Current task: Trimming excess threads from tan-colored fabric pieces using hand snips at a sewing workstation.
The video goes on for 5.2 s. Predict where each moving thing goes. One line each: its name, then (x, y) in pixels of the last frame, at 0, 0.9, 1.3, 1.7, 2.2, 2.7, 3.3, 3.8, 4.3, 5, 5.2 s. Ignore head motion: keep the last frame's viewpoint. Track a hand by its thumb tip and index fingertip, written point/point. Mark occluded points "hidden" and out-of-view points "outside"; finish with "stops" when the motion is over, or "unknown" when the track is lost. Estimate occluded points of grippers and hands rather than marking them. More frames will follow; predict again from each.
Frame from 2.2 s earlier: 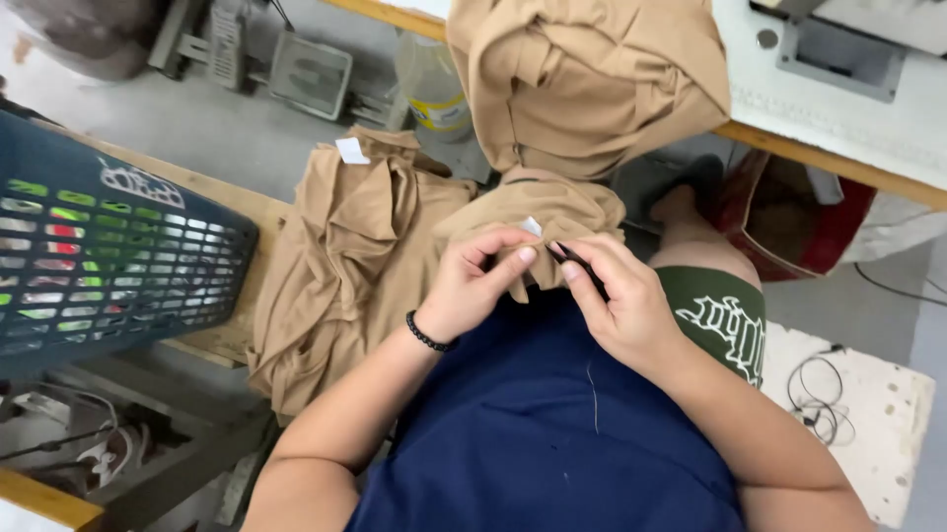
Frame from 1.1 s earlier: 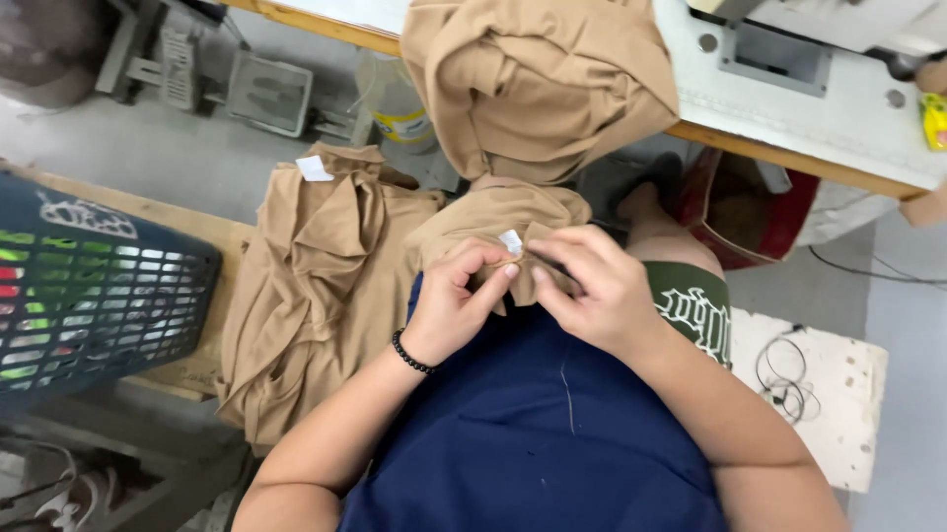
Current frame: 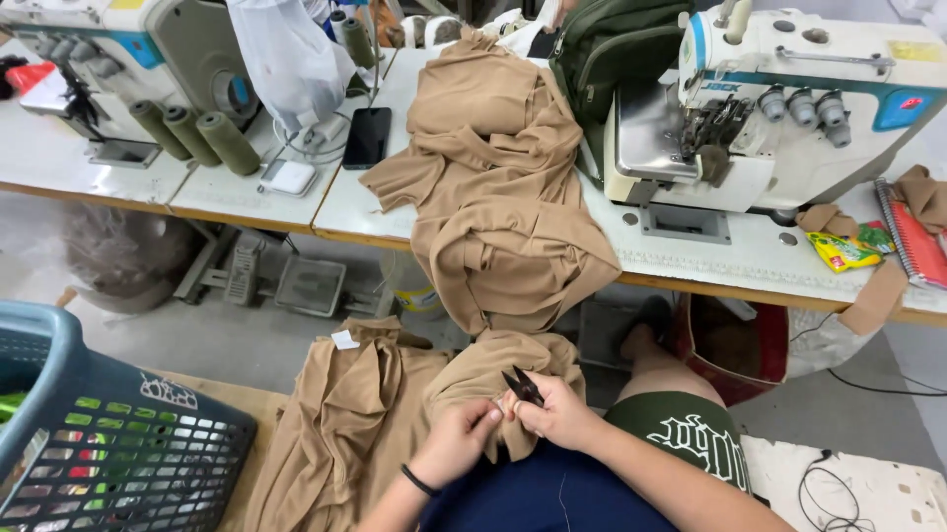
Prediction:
black thread snips: (525, 389) (517, 402) (521, 384) (530, 375) (537, 368) (540, 385) (562, 353) (575, 346) (541, 379) (581, 340) (667, 292)
left hand: (500, 412)/(494, 432) (504, 420)/(507, 424) (500, 416)/(509, 417) (503, 401)/(510, 408) (508, 407)/(514, 413) (512, 403)/(507, 420) (518, 397)/(522, 406) (497, 390)/(506, 396) (501, 392)/(509, 400) (506, 444)/(495, 412) (489, 432)/(485, 418)
right hand: (519, 407)/(512, 413) (506, 412)/(521, 413) (515, 405)/(512, 408) (523, 396)/(523, 403) (533, 393)/(532, 403) (522, 394)/(543, 400) (543, 372)/(549, 378) (554, 356)/(545, 353) (512, 388)/(522, 395) (549, 353)/(553, 353) (613, 293)/(619, 305)

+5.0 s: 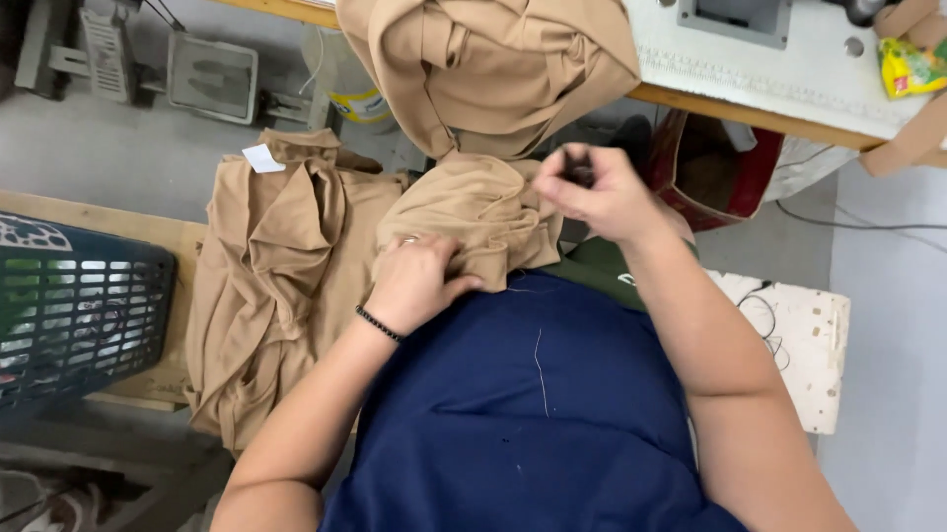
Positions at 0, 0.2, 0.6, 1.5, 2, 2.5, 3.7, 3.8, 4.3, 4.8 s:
black thread snips: (579, 170) (722, 108) (492, 232) (556, 212) (524, 241) (505, 266) stops
left hand: (472, 285)/(461, 250) (454, 275)/(450, 259) (420, 262)/(439, 249) (474, 261)/(475, 251) (450, 254)/(454, 247) (450, 258)/(457, 244) (464, 262)/(469, 248) (465, 263)/(468, 249) (470, 267)/(470, 252) (476, 267)/(469, 260)
right hand: (535, 185)/(540, 185) (642, 105)/(645, 124) (464, 260)/(475, 239) (505, 233)/(534, 231) (529, 224)/(504, 249) (495, 265)/(475, 246) (500, 274)/(479, 250) (498, 273)/(480, 251) (498, 269)/(480, 250) (494, 259)/(488, 269)

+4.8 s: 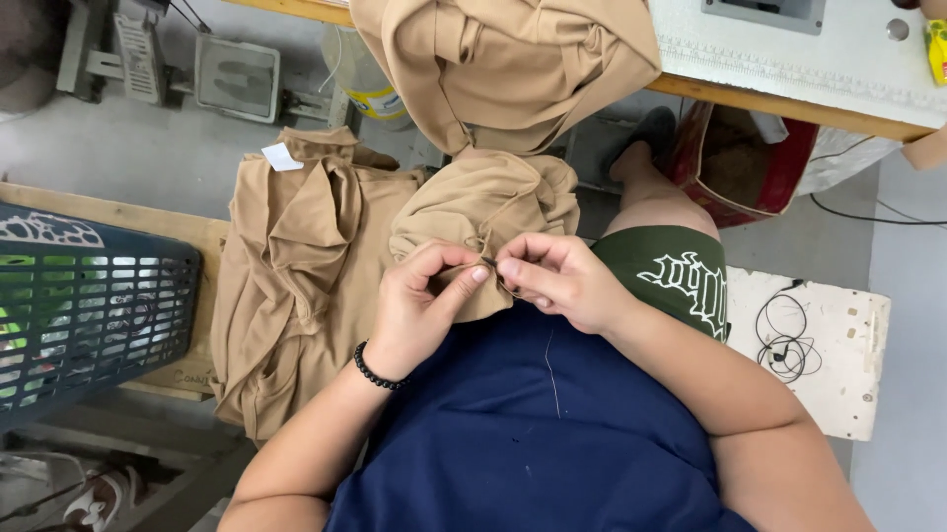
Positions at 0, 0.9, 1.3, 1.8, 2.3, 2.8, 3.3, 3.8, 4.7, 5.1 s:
black thread snips: (518, 270) (521, 276) (518, 277) (571, 227) (552, 265) (546, 258) (550, 220) (553, 240) (538, 243) (544, 240)
left hand: (485, 269)/(478, 262) (473, 264)/(479, 260) (484, 258)/(490, 257) (497, 256)/(496, 259) (511, 269)/(503, 269) (512, 279)/(512, 269) (478, 272)/(489, 263) (478, 250)/(463, 218) (479, 249)/(475, 234) (484, 249)/(487, 234)
right hand: (503, 260)/(498, 271) (507, 274)/(493, 260) (509, 263)/(505, 296) (558, 226)/(551, 248) (526, 261)/(530, 268) (525, 276)/(531, 281) (522, 224)/(510, 224) (514, 253)/(511, 212) (512, 241)/(502, 229) (526, 232)/(519, 223)

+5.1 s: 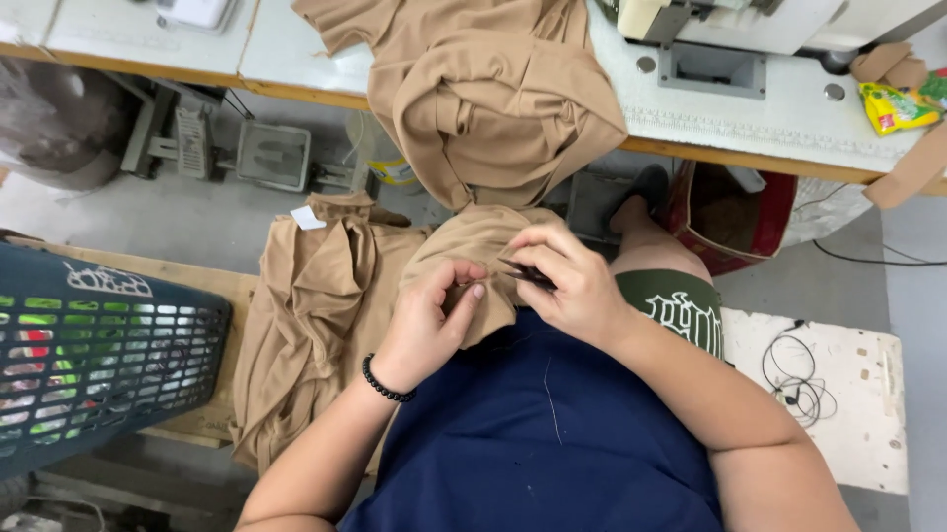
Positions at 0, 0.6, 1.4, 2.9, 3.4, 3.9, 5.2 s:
black thread snips: (530, 275) (525, 272) (558, 260) (523, 277) (519, 276) (532, 266) (502, 271)
tan fabric garment: (476, 260) (466, 274) (468, 279) (467, 272) (463, 272) (463, 272) (458, 264)
left hand: (478, 284)/(480, 272) (479, 339)/(466, 341) (500, 341)/(486, 342) (504, 314)/(502, 297) (488, 319)/(471, 326) (477, 334)/(457, 342) (390, 277)/(388, 270)
right hand: (514, 268)/(507, 261) (506, 293)/(513, 305) (530, 277)/(524, 279) (494, 275)/(518, 270) (494, 274)/(512, 271) (506, 267)/(524, 263) (478, 298)/(480, 291)

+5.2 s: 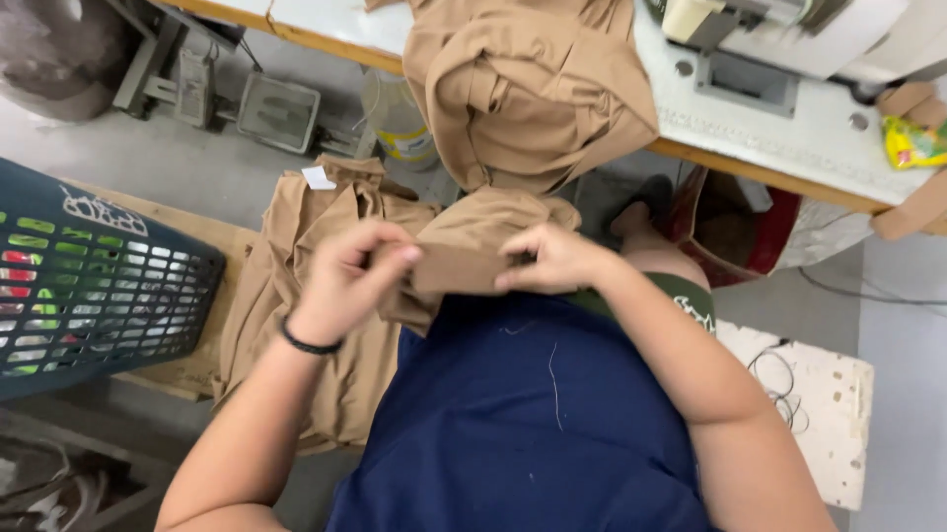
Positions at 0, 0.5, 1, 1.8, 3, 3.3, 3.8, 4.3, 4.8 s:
black thread snips: (521, 257) (598, 248) (635, 159) (539, 263) (536, 267) (533, 270) (534, 271) (535, 272) (529, 278)
tan fabric garment: (482, 244) (490, 245) (494, 237) (477, 240) (501, 234) (504, 231) stops
left hand: (417, 248)/(416, 240) (419, 234)/(420, 235) (441, 276)/(430, 229) (370, 252)/(365, 242) (491, 261)/(493, 252) (494, 265)/(496, 251) (489, 266)/(494, 251) stops
right hand: (494, 282)/(496, 276) (563, 265)/(561, 252) (592, 183)/(603, 179) (519, 279)/(527, 260) (522, 259)/(512, 246) (520, 269)/(508, 251) (519, 268)/(510, 252) (522, 267)/(510, 263) (523, 263)/(506, 261)

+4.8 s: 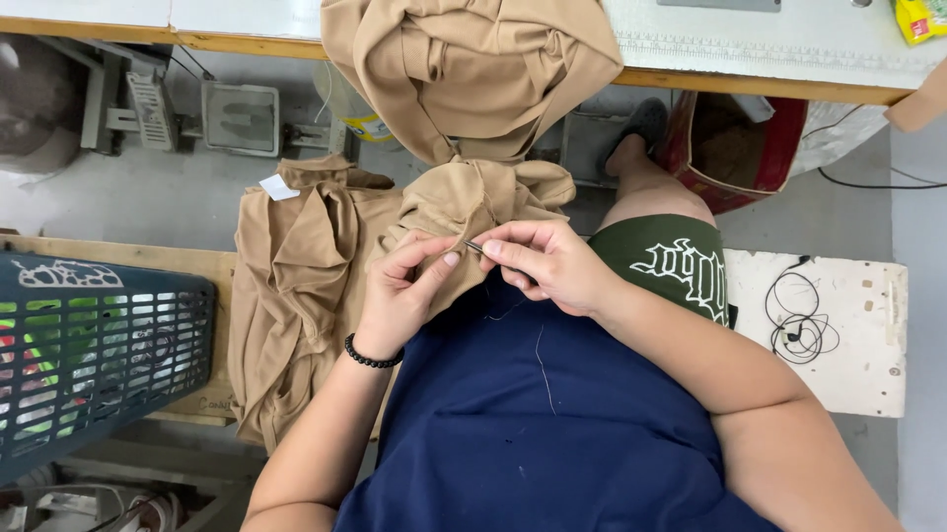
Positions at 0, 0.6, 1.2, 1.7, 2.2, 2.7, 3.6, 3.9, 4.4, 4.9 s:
black thread snips: (499, 259) (499, 259) (497, 258) (500, 254) (504, 250) (500, 255) (521, 234) (507, 254) (512, 235) (480, 265)
left hand: (453, 257)/(458, 238) (455, 255)/(458, 238) (459, 258)/(461, 241) (465, 260)/(466, 246) (452, 250)/(454, 238) (452, 249)/(456, 241) (466, 256)/(464, 250) (479, 263)/(475, 258) (474, 270)/(490, 258) (462, 268)/(459, 275)
right hand: (489, 245)/(471, 244) (488, 247)/(470, 245) (487, 249)/(469, 247) (482, 242)/(480, 248) (489, 245)/(474, 237) (483, 257)/(470, 241) (506, 233)/(499, 255) (485, 253)/(482, 245) (500, 260)/(498, 265) (460, 264)/(454, 269)

